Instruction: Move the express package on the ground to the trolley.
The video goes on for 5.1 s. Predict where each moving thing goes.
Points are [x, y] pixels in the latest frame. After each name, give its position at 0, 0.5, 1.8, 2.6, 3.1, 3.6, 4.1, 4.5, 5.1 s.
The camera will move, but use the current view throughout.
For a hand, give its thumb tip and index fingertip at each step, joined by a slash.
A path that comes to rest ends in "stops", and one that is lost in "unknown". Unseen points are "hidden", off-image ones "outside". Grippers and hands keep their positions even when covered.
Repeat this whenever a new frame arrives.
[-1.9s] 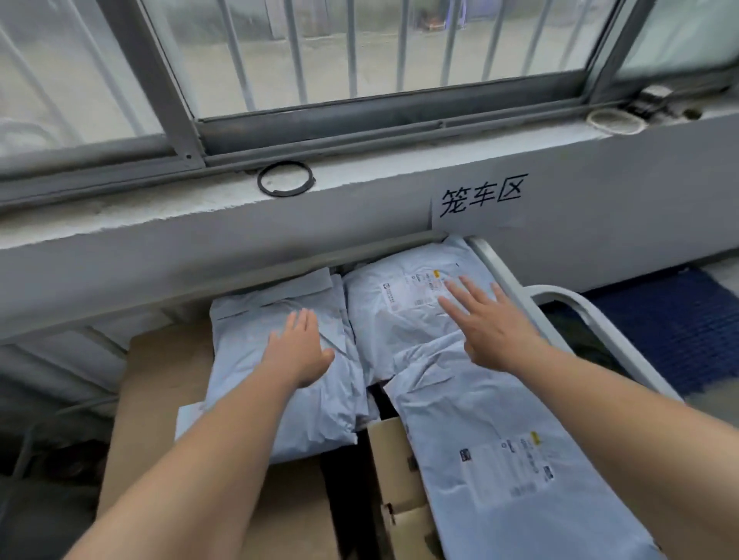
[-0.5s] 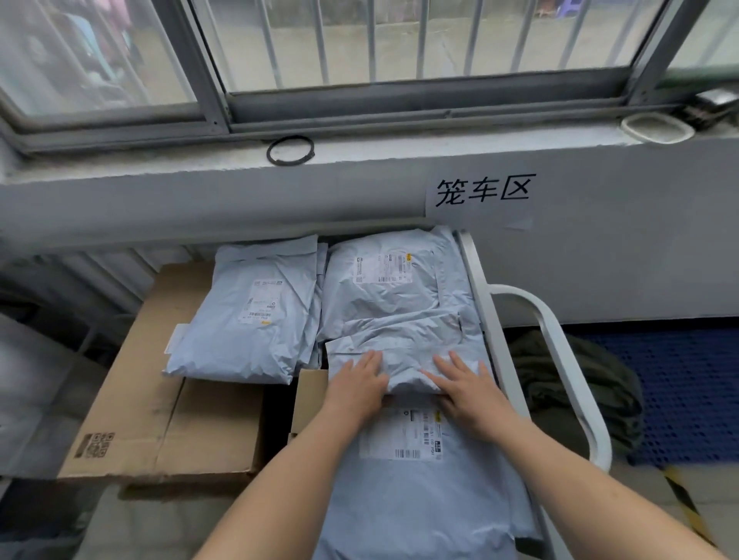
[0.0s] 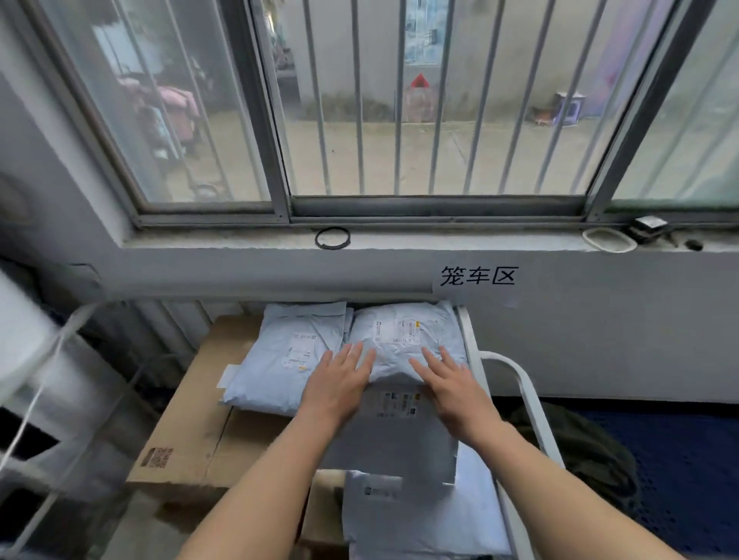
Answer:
light blue plastic mailer package: [393, 421] [255, 397] [195, 351] [227, 362] [235, 372] [233, 373] [225, 368] stops
left hand: [355, 369]/[369, 338] [225, 328]/[244, 293] [179, 315]/[205, 302] [221, 342]/[221, 332] [230, 360]/[228, 343] [229, 357]/[227, 338] [196, 346]/[206, 328] [167, 322]/[177, 317] [186, 320]/[191, 311]
right hand: [425, 383]/[411, 355] [303, 328]/[293, 299] [234, 314]/[236, 313] [250, 346]/[257, 329] [244, 353]/[256, 338] [241, 353]/[254, 338] [259, 340]/[267, 319] [260, 328]/[267, 297] [331, 340]/[336, 298]

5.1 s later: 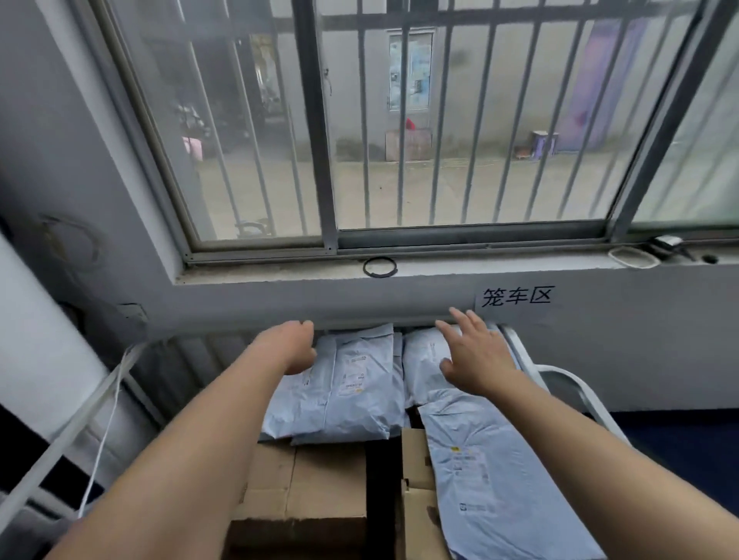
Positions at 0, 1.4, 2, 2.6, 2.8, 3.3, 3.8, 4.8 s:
light blue plastic mailer package: [506, 483] [506, 483] [473, 517] [453, 415] [443, 380] [376, 373] [329, 361] [287, 389]
left hand: [306, 344]/[303, 336] [474, 429]/[463, 398] [468, 430]/[453, 418] [442, 368]/[443, 347] [426, 343]/[434, 318] [314, 319]/[337, 296] [256, 323]/[272, 312] [229, 350]/[229, 349]
right hand: [444, 357]/[440, 318] [537, 419]/[529, 373] [517, 434]/[514, 420] [520, 365]/[496, 346] [510, 347]/[490, 330] [428, 327]/[413, 326] [364, 319]/[355, 317] [304, 348]/[301, 350]

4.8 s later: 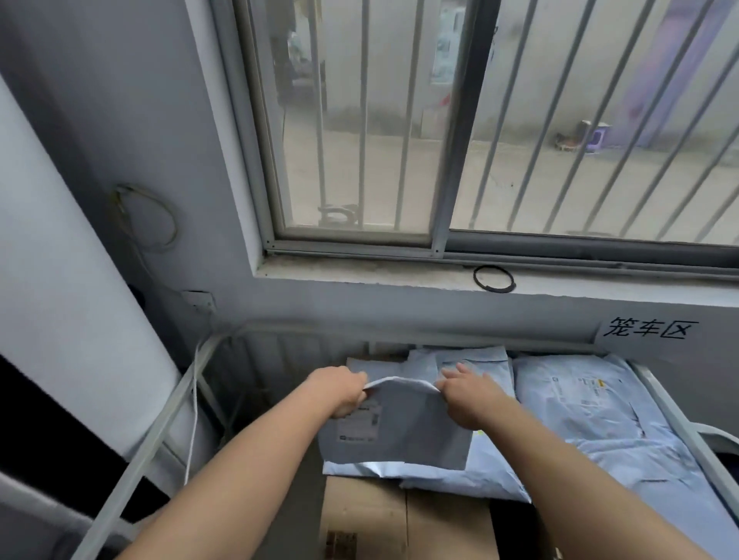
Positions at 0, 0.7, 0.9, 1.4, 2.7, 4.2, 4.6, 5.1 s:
light blue plastic mailer package: [398, 423] [394, 408] [396, 412] [389, 422] [393, 412] stops
light blue plastic mailer package: [652, 491] [652, 491] [652, 491] [652, 491] [652, 491] [652, 491] [689, 559] [678, 553]
left hand: [363, 388]/[356, 382] [375, 359]/[360, 366] [376, 374]/[365, 346] [384, 412]/[373, 390] [369, 351]/[359, 343] [616, 505]/[595, 478] [628, 516]/[586, 440] [605, 476]/[594, 458]
right hand: [456, 394]/[443, 391] [435, 368]/[433, 363] [423, 380]/[423, 363] [394, 405]/[399, 389] [457, 378]/[460, 351] outside/[721, 466] [672, 500]/[641, 435] [677, 491]/[657, 477]

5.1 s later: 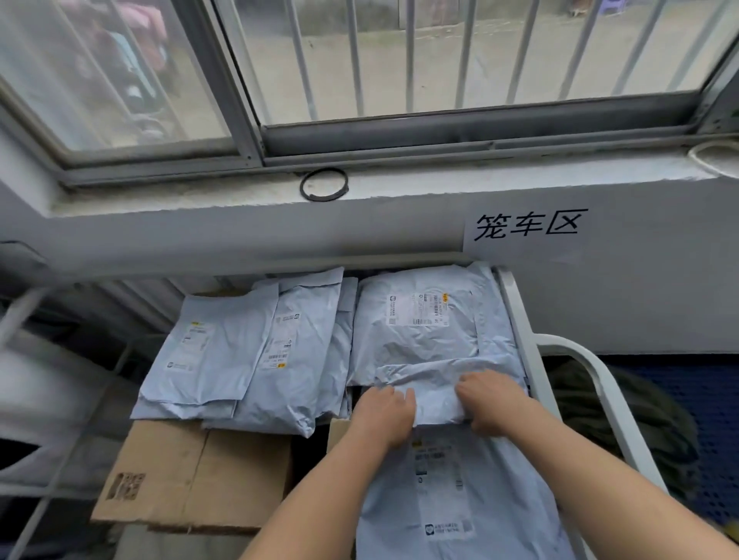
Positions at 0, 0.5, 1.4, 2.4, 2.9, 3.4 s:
light blue plastic mailer package: [456, 479] [392, 454] [115, 382] [213, 370] [222, 372] [223, 373]
left hand: [395, 402]/[400, 381] [334, 379]/[346, 339] [58, 326]/[89, 285] [197, 339]/[204, 319] [209, 347]/[209, 330] [211, 349]/[210, 331]
right hand: [476, 413]/[467, 397] [436, 369]/[395, 319] [143, 322]/[123, 283] [213, 336]/[225, 321] stops

